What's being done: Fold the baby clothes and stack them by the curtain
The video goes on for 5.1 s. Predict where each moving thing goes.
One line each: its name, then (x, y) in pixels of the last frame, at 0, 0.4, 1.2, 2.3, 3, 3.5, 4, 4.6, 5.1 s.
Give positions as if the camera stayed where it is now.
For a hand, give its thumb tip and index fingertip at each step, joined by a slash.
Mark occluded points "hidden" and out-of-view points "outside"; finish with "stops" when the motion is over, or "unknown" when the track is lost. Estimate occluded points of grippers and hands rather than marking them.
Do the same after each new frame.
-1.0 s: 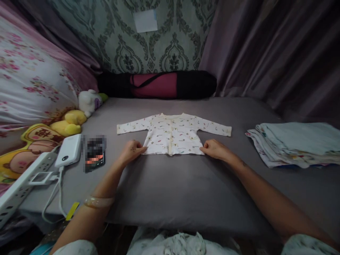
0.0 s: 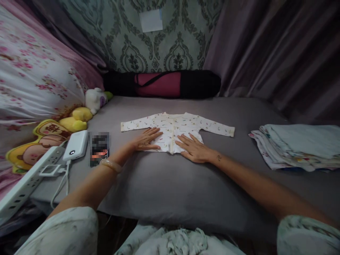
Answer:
left hand: (160, 148)/(162, 133) (150, 145)/(147, 137) (171, 148)/(172, 149) (173, 141)/(176, 135) (180, 148)/(178, 137) (191, 137)/(194, 136) (199, 134)/(197, 128) (196, 124)/(198, 119) (200, 125)/(198, 117)
right hand: (181, 153)/(175, 142) (184, 164)/(176, 162) (179, 141)/(177, 143) (181, 142)/(176, 139) (185, 160)/(180, 148) (233, 128)/(236, 131) (231, 117)/(230, 118) (231, 111)/(231, 110) (221, 101)/(222, 103)

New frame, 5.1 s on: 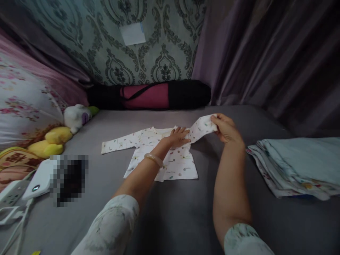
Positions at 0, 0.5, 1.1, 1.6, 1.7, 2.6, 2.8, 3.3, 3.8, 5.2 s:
left hand: (191, 141)/(189, 131) (181, 139)/(181, 127) (162, 133)/(161, 129) (155, 134)/(159, 130) (155, 135)/(159, 130) (104, 178)/(104, 170) (115, 173)/(116, 166) (144, 148)/(147, 144) (152, 139)/(155, 132) (113, 143)/(109, 143)
right hand: (209, 116)/(211, 117) (184, 120)/(184, 119) (170, 127)/(166, 128) (171, 135)/(175, 128) (171, 134)/(175, 128) (170, 136)/(175, 129) (164, 138)/(167, 130) (152, 140)/(155, 133) (158, 136)/(160, 130) (151, 140)/(156, 131)

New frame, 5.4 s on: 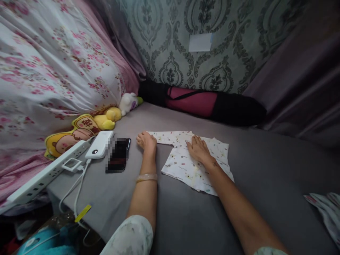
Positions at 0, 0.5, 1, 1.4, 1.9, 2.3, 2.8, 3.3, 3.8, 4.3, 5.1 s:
left hand: (151, 136)/(146, 135) (150, 133)/(150, 134) (162, 119)/(159, 123) (189, 124)/(186, 128) (188, 131)/(191, 129) (183, 141)/(186, 134) (189, 141)/(190, 135) (193, 144)/(188, 137) (198, 145)/(198, 138) (195, 144)/(189, 136) (184, 140)/(178, 137)
right hand: (188, 142)/(193, 137) (177, 139)/(178, 135) (172, 143)/(177, 133) (197, 135)/(192, 136) (204, 140)/(200, 139) (209, 144)/(207, 144) (210, 145)/(207, 139) (199, 147)/(203, 140) (201, 147)/(202, 139) (205, 147)/(209, 141) (221, 147)/(222, 145)

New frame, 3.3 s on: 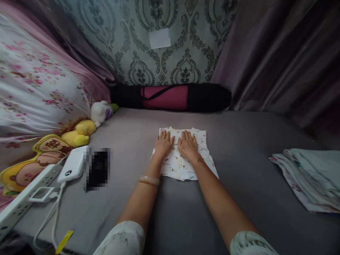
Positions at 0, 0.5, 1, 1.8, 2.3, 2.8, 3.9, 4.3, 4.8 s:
white patterned baby shirt: (182, 154) (182, 154) (182, 154) (182, 154) (182, 154) (182, 155) (183, 140) stops
left hand: (173, 138)/(169, 132) (179, 138)/(177, 131) (175, 137)/(170, 131) (165, 136)/(159, 134) (156, 159)/(151, 163) (155, 174)/(159, 161) (160, 132)/(162, 133) (161, 131)/(162, 132) (159, 130)/(157, 130)
right hand: (179, 139)/(183, 132) (181, 139)/(181, 131) (185, 138)/(188, 131) (199, 135)/(200, 132) (211, 161)/(210, 154) (217, 182)/(204, 170) (206, 135)/(203, 134) (204, 134)/(204, 134) (209, 133)/(207, 134)

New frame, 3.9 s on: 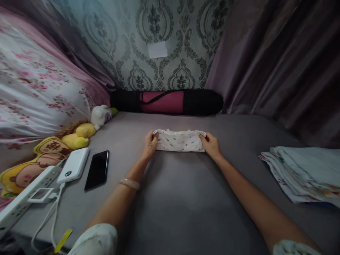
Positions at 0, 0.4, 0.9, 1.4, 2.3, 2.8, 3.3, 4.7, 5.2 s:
left hand: (158, 133)/(160, 134) (159, 133)/(160, 134) (157, 132)/(155, 132) (177, 138)/(176, 134) (168, 137)/(163, 132) (165, 136)/(159, 131) (166, 135)/(160, 130) (168, 131)/(169, 130) (159, 128)/(163, 131)
right hand: (200, 135)/(198, 135) (200, 135)/(199, 135) (203, 134)/(202, 136) (179, 141)/(177, 134) (186, 139)/(191, 133) (192, 137)/(198, 132) (189, 137)/(195, 131) (173, 140)/(175, 134) (165, 138)/(168, 132)

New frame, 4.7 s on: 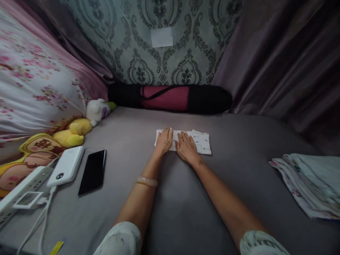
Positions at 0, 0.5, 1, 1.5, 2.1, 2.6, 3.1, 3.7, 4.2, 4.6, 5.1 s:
white patterned baby shirt: (183, 142) (183, 142) (183, 142) (183, 142) (183, 142) (183, 142) (183, 142) (183, 142) (183, 141) (187, 139) (191, 170)
left hand: (171, 131)/(172, 129) (162, 128)/(165, 131) (153, 125)/(159, 127) (147, 125)/(153, 125) (177, 136)/(177, 130) (178, 139)/(176, 132) (174, 137)/(171, 130) (169, 135)/(166, 132) (165, 135)/(165, 132) (165, 130)/(162, 129) (159, 171)/(161, 168)
right hand: (176, 141)/(178, 134) (168, 139)/(171, 131) (160, 138)/(163, 131) (153, 139)/(155, 132) (180, 138)/(180, 131) (185, 138)/(186, 132) (191, 137)/(193, 131) (195, 137)/(197, 132) (200, 137)/(199, 133) (208, 135)/(206, 132) (220, 169)/(209, 166)

